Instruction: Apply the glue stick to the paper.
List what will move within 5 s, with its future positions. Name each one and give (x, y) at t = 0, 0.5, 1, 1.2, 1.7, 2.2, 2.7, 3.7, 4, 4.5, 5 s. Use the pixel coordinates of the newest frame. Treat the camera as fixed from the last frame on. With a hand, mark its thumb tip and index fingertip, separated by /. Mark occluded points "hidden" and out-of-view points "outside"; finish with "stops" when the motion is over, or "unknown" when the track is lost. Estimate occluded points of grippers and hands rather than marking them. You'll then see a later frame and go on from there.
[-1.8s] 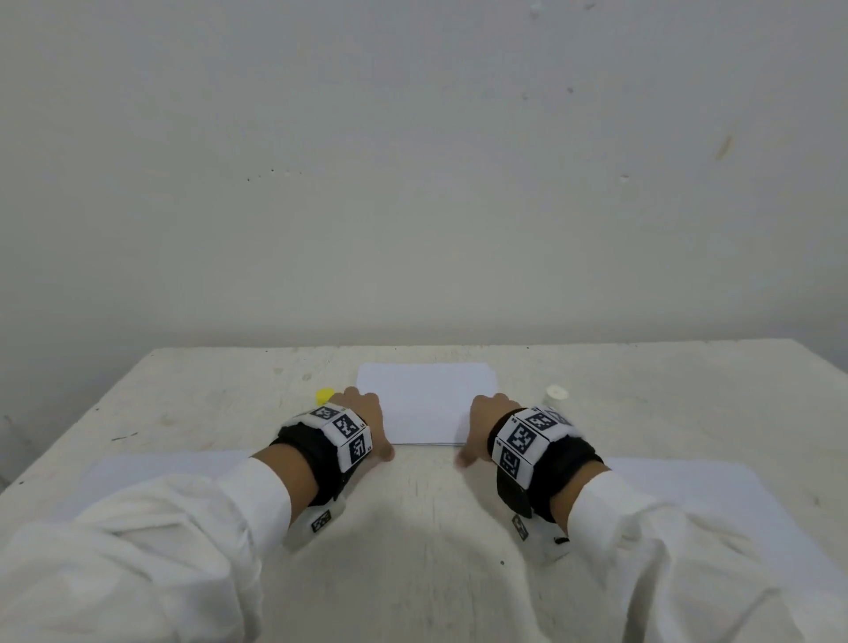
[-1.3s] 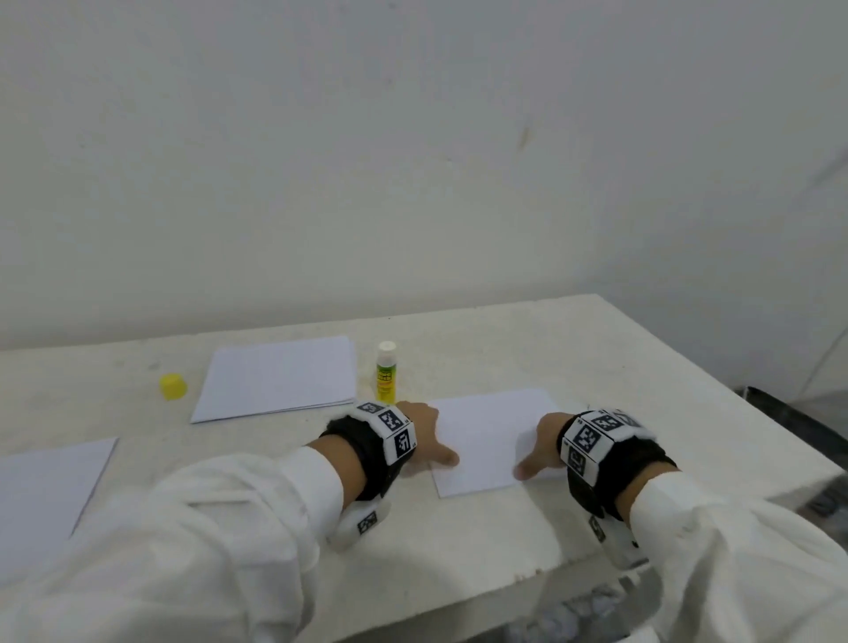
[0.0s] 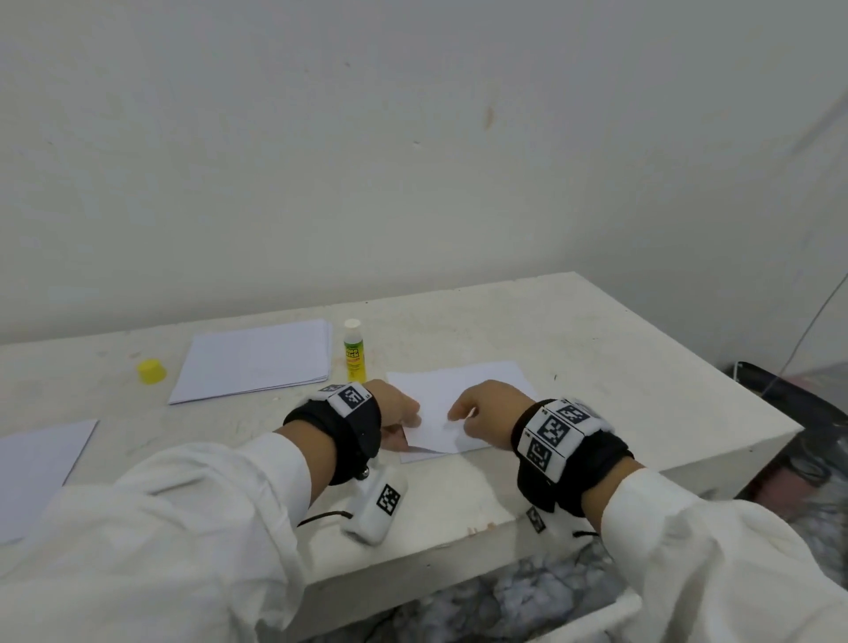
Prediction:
yellow glue stick: (354, 351) (354, 351) (354, 351) (354, 351) (355, 351) (211, 393) (143, 404) (157, 411) (123, 438) (193, 471) (298, 374)
white paper sheet: (457, 403) (468, 398) (432, 415) (370, 442) (305, 467) stops
left hand: (414, 424)/(414, 415) (411, 434)/(417, 412) (339, 458)/(343, 425) (257, 476)/(267, 447) (156, 509)/(179, 462) (149, 540)/(174, 458) (148, 541)/(174, 458) (130, 552)/(163, 431) (125, 560)/(164, 448) (133, 552)/(163, 436) (134, 556)/(173, 440)
right hand: (472, 420)/(452, 411) (487, 478)/(478, 435) (496, 445)/(494, 437) (455, 394)/(457, 406) (349, 361)/(359, 367) (201, 377)/(226, 379) (127, 407)/(160, 397) (157, 415)/(175, 413) (119, 446)/(142, 443) (199, 487)/(216, 474) (294, 381)/(309, 380)

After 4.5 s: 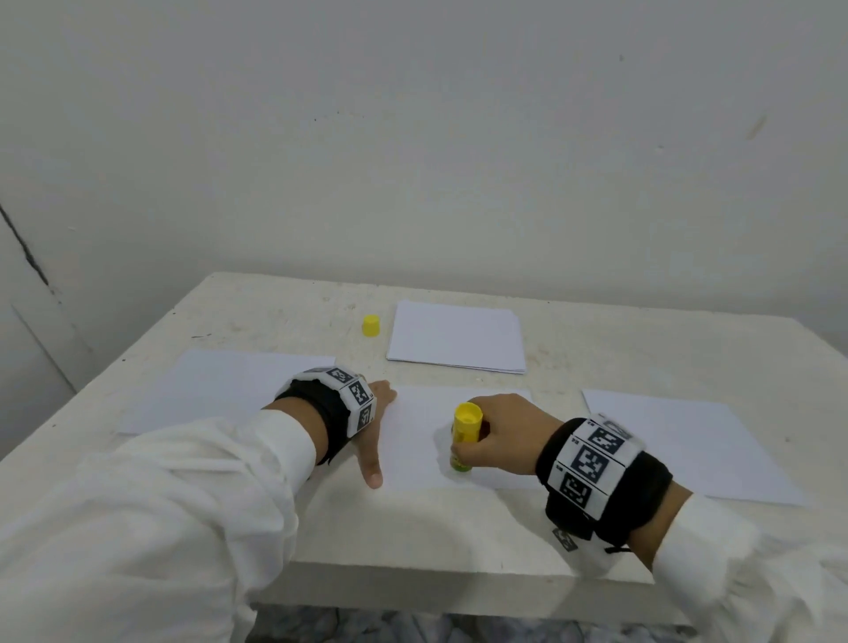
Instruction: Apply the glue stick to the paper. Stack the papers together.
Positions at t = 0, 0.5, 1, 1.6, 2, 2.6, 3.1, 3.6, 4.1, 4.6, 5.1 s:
yellow glue stick: (465, 436) (537, 367) (534, 369) (577, 437) (607, 352) (560, 352) stops
left hand: (378, 484)/(387, 387) (378, 487)/(395, 393) (496, 463)/(498, 396) (491, 461)/(493, 395) (500, 466)/(495, 418) (497, 464)/(487, 438) (448, 404)/(458, 402) (202, 417)/(201, 368) (203, 426)/(199, 380) (205, 423)/(193, 382) (194, 401)/(158, 352)
right hand: (454, 449)/(474, 443) (521, 371)/(540, 376) (515, 373)/(537, 375) (566, 451)/(563, 442) (595, 349)/(623, 377) (558, 360)/(561, 359) (506, 387)/(528, 391) (282, 404)/(336, 362) (273, 411)/(327, 377) (280, 391)/(312, 378) (274, 407)/(277, 405)

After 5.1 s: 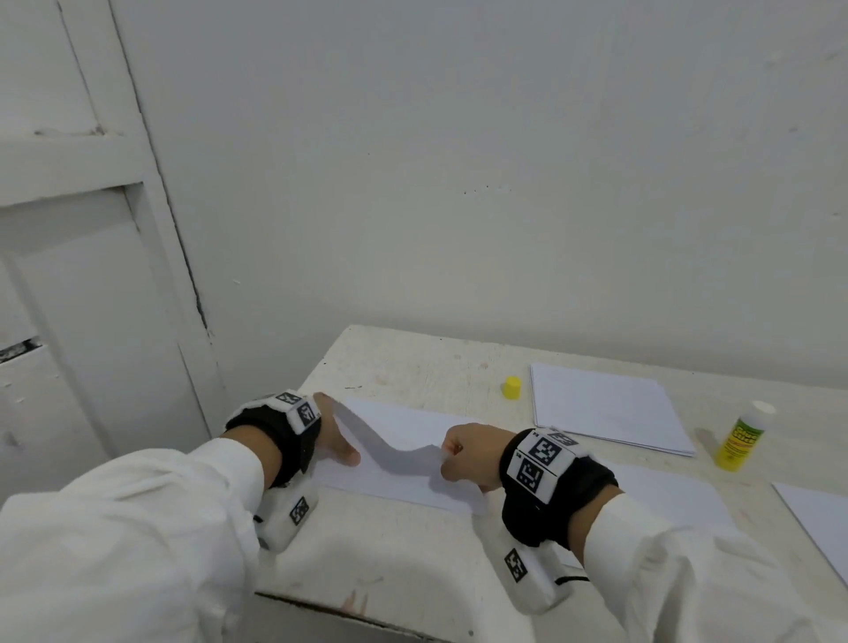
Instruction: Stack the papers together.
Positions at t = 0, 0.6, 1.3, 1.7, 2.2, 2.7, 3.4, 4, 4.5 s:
white paper sheet: (395, 444) (395, 444) (390, 439) (394, 442) (464, 408) (652, 505) (644, 515) stops
left hand: (355, 453)/(318, 401) (336, 438)/(324, 429) (341, 412)/(325, 419) (333, 438)/(323, 445) (381, 431)/(378, 418) (556, 523)/(567, 514) (555, 539)/(563, 524) stops
right hand: (448, 471)/(458, 471) (454, 458)/(455, 458) (450, 456)/(448, 448) (444, 460)/(447, 450) (523, 451)/(532, 443) (741, 576)/(756, 572) (739, 580)/(753, 571) (741, 589)/(766, 589) (754, 589)/(786, 590)

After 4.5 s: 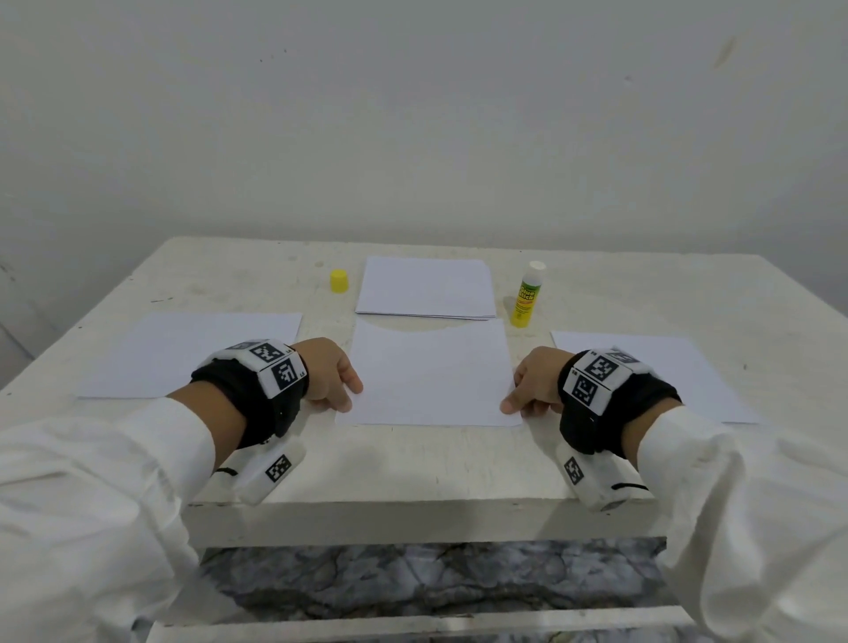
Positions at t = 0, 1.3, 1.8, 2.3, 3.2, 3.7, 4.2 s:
white paper sheet: (431, 375) (446, 385) (446, 385) (446, 385) (425, 341) (428, 278) (432, 280)
left hand: (347, 407)/(357, 395) (346, 428)/(366, 334) (400, 426)/(401, 325) (406, 423)/(396, 327) (346, 348)/(363, 327) (376, 290)/(376, 273) (384, 294)/(406, 288)
right hand: (503, 412)/(521, 407) (389, 430)/(401, 345) (488, 435)/(492, 342) unknown

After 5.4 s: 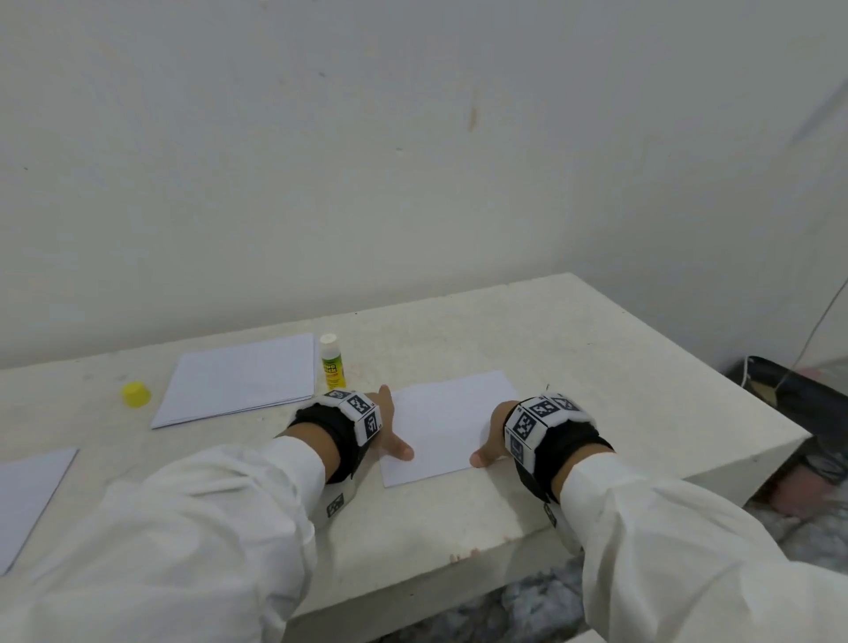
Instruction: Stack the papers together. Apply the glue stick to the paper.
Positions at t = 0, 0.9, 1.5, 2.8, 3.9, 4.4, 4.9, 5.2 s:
yellow glue stick: (333, 363) (333, 363) (333, 363) (261, 359) (271, 400) (82, 466) (102, 521) (242, 488)
white paper sheet: (448, 424) (450, 411) (449, 412) (290, 481) stops
left hand: (416, 448)/(375, 384) (393, 450)/(401, 437) (389, 457)/(389, 424) (138, 533)/(163, 474) (139, 547)/(155, 468) (92, 580)/(145, 466) (96, 595)/(158, 468) (87, 597)/(141, 490)
right hand: (457, 468)/(498, 449) (431, 464)/(414, 457) (515, 474)/(507, 452) (266, 379)/(291, 354) (273, 399)/(291, 394) (91, 471)/(111, 465) (120, 526)/(143, 516) (257, 493)/(273, 486)

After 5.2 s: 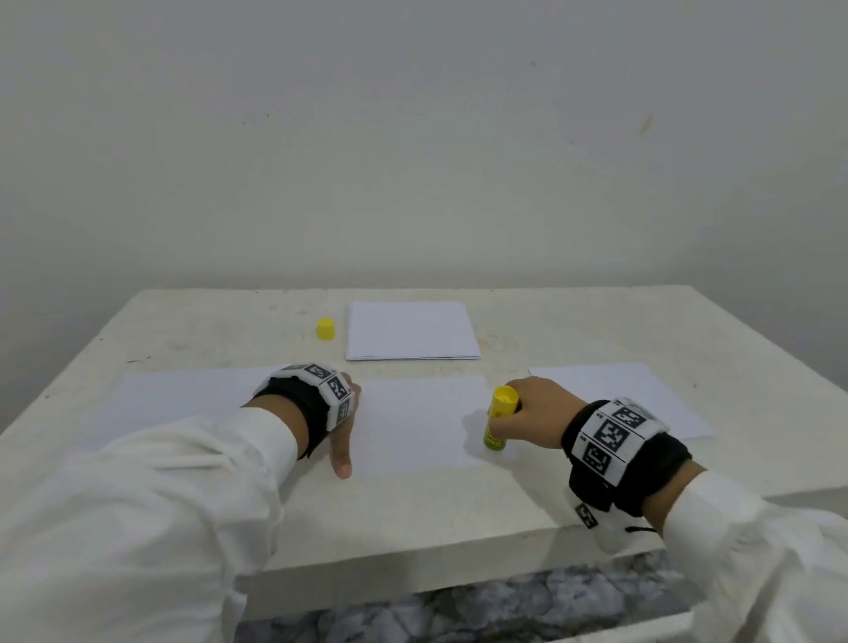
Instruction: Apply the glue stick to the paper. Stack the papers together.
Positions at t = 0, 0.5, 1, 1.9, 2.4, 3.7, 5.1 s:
yellow glue stick: (500, 418) (488, 352) (496, 367) (523, 327) (516, 337) (492, 336) (492, 336)
white paper sheet: (179, 402) (179, 402) (179, 402) (179, 402) (179, 402) (179, 402) (198, 394)
left hand: (355, 483)/(344, 410) (374, 464)/(367, 390) (460, 439)/(448, 382) (463, 443)/(444, 396) (456, 437)/(443, 384) (161, 454)/(134, 421) (104, 424)/(71, 429)
right hand: (491, 426)/(512, 423) (475, 356)/(496, 355) (473, 375)/(500, 368) (516, 343)/(518, 331) (515, 361)/(529, 343) (234, 421)/(270, 384) (235, 405)/(242, 402)

